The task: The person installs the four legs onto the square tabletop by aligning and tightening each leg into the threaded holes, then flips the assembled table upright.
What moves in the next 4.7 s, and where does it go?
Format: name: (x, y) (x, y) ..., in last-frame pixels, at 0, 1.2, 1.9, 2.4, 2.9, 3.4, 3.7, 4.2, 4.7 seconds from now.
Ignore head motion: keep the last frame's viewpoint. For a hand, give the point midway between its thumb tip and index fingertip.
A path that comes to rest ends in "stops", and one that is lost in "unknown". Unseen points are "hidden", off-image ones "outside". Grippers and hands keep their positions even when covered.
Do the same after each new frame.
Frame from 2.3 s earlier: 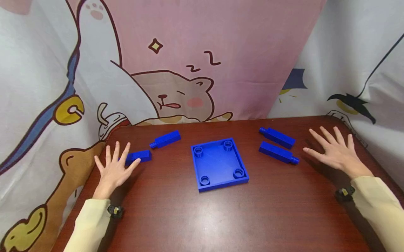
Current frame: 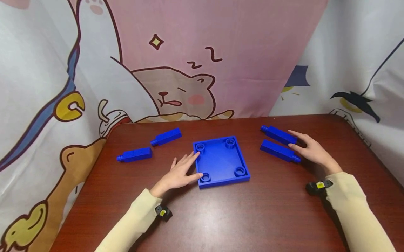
blue table leg: (280, 135) (280, 132) (271, 135) (263, 142) (256, 151) (251, 156) (245, 157) (239, 161) (241, 161)
right hand: (294, 138) (300, 133) (291, 135) (283, 138) (274, 143) (267, 145) (258, 146) (248, 153) (249, 151)

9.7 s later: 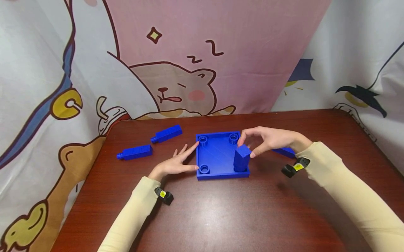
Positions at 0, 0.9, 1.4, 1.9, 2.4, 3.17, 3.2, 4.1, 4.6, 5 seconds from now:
right hand: (249, 152) (248, 151) (249, 153) (249, 153) (248, 152) (248, 155) (248, 155) (251, 151) (263, 143) (271, 138)

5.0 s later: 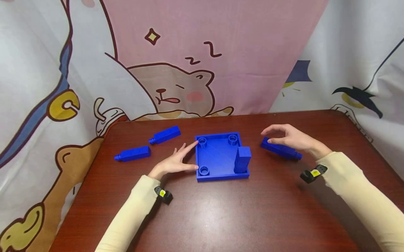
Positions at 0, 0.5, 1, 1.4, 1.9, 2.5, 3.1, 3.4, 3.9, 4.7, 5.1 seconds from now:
blue table leg: (280, 149) (280, 149) (280, 148) (279, 147) (270, 138) (255, 129) (237, 123) (233, 123) (235, 128) stops
right hand: (269, 138) (272, 139) (272, 141) (271, 138) (266, 128) (255, 119) (242, 113) (241, 113) (245, 121) (240, 120) (239, 122)

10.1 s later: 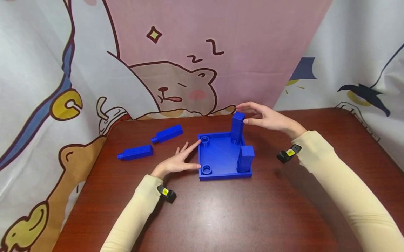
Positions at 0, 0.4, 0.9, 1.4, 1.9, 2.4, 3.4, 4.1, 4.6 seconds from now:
right hand: (245, 114) (243, 115) (244, 121) (244, 118) (244, 117) (242, 119) stops

